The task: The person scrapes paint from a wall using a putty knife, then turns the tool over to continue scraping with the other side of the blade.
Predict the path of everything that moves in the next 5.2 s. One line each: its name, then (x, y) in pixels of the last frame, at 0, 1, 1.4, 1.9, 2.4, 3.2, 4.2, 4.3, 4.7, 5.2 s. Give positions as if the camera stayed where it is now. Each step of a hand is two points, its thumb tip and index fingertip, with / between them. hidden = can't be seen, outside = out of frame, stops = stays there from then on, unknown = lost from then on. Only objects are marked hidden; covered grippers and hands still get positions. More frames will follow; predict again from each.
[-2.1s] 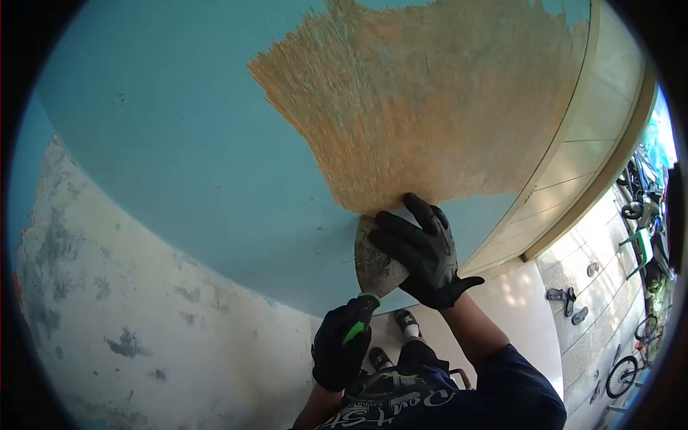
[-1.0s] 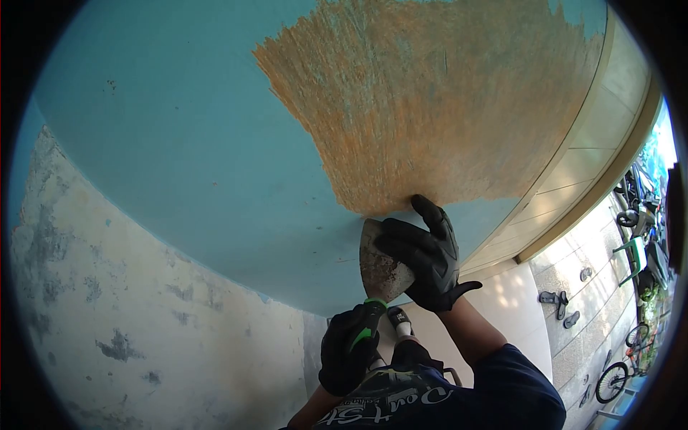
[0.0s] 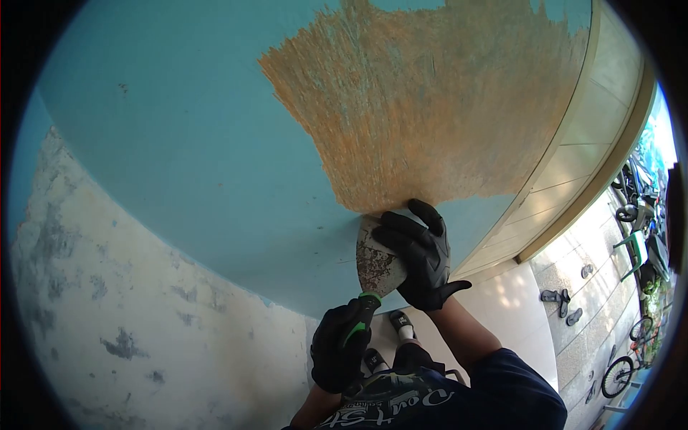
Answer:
putty knife with green and black handle: (372, 287) (361, 261) (369, 290) (363, 287) (346, 260) (363, 288) (363, 287) (363, 285) (368, 283) (364, 288)
left hand: (364, 330)/(353, 307) (338, 304)/(333, 280) (354, 330)/(349, 307) (350, 324)/(343, 305) (328, 305)/(322, 284) (346, 323)/(343, 308) (345, 323)/(343, 307) (344, 317)/(343, 306) (348, 320)/(346, 304) (353, 323)/(353, 309)
right hand: (379, 259)/(379, 235) (381, 226)/(378, 202) (379, 261)/(375, 240) (376, 262)/(371, 243) (361, 227)/(358, 203) (376, 263)/(371, 245) (378, 260)/(372, 246) (376, 257)/(370, 242) (379, 259)/(379, 241) (375, 266)/(375, 249)

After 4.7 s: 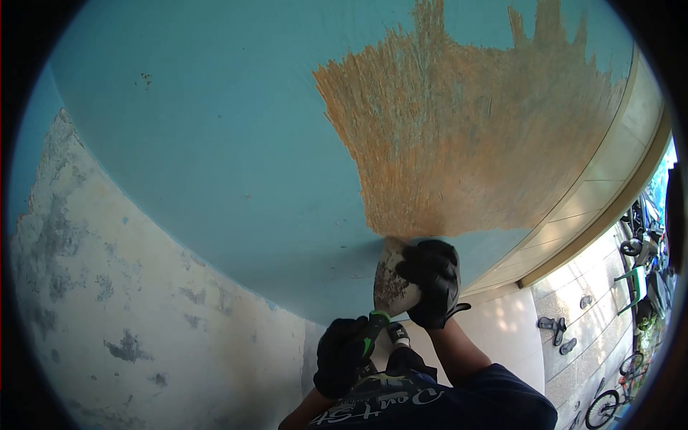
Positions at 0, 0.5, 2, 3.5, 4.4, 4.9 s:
putty knife with green and black handle: (384, 305) (379, 309) (378, 309) (379, 283) (376, 307) (375, 310)
left hand: (359, 338)/(358, 321) (363, 341)/(364, 327) (358, 336)/(357, 324) (340, 319)/(339, 308) (359, 331)/(354, 327) (358, 337)/(351, 329)
right hand: (398, 284)/(402, 266) (394, 289)/(396, 273) (394, 285)/(393, 275) (396, 260)/(409, 248) (390, 286)/(394, 277) (390, 283)/(396, 276)

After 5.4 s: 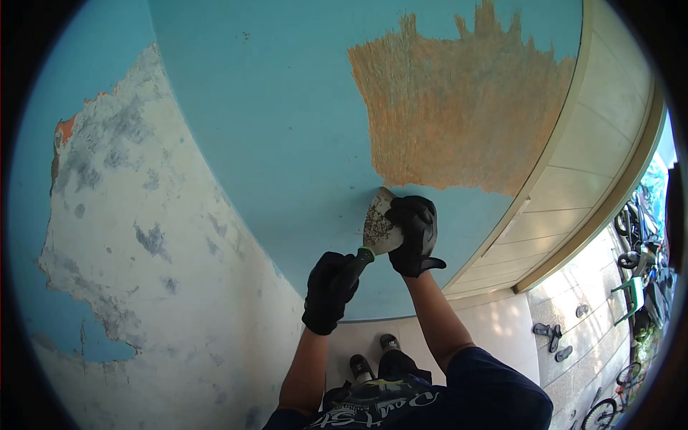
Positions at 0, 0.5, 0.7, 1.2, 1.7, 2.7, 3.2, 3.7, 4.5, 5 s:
putty knife with green and black handle: (370, 244) (369, 243) (372, 240) (373, 241) (375, 271) (400, 249) (396, 237) (383, 221) (398, 239) (396, 238)
left hand: (348, 266)/(349, 260) (350, 267)/(349, 263) (354, 265)/(353, 261) (352, 261)/(352, 262) (354, 298)/(360, 294) (387, 226)/(394, 214) (386, 209)/(394, 203) (371, 189)/(381, 186) (387, 211)/(392, 206) (386, 206)/(389, 196)
right hand: (389, 224)/(392, 215) (390, 221)/(393, 213) (390, 220)/(395, 210) (389, 217)/(393, 209) (434, 248)/(452, 222) (422, 291)/(426, 254) (413, 277)/(419, 247) (406, 263)/(408, 231) (418, 277)/(420, 248) (411, 274)/(418, 243)

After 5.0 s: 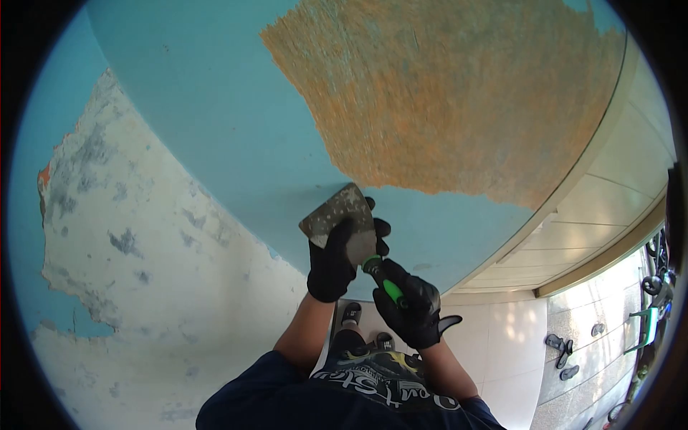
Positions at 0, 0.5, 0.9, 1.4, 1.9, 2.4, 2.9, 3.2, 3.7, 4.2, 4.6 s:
putty knife with green and black handle: (362, 253) (377, 308) (373, 286) (368, 251) (346, 229) (370, 256) (366, 248) (356, 238) (363, 262) (363, 251) (363, 250)
left hand: (349, 215)/(363, 199) (365, 283)/(385, 263) (361, 257)/(377, 240) (352, 220)/(368, 204) (321, 190)/(343, 174) (355, 226)/(371, 211) (352, 215)/(365, 202) (341, 203)/(356, 190) (362, 244)/(376, 224) (344, 224)/(376, 212) (346, 224)/(376, 214)
right hand: (379, 293)/(389, 262) (391, 353)/(399, 319) (388, 341)/(406, 298) (385, 297)/(393, 260) (369, 280)/(374, 236) (388, 298)/(396, 261) (385, 291)/(389, 251) (372, 280)/(382, 246) (374, 299)/(387, 275) (376, 290)/(384, 265) (376, 290)/(383, 266)

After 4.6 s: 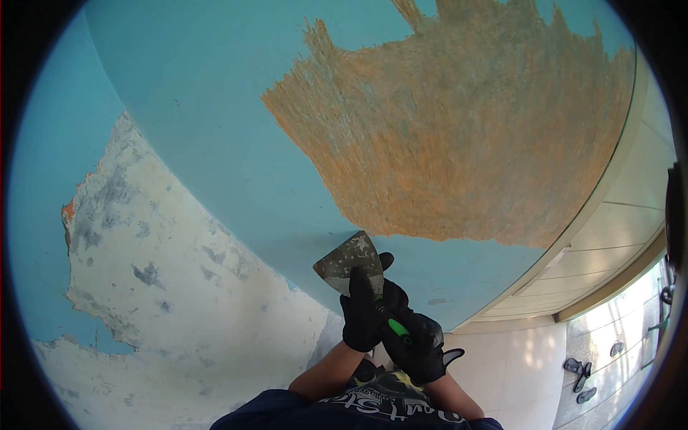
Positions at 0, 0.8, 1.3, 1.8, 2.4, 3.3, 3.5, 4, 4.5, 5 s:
left hand: (356, 269)/(387, 258) (357, 270)/(388, 259) (349, 260)/(376, 246) (358, 273)/(389, 262) (347, 264)/(377, 253) (353, 266)/(383, 256) stops

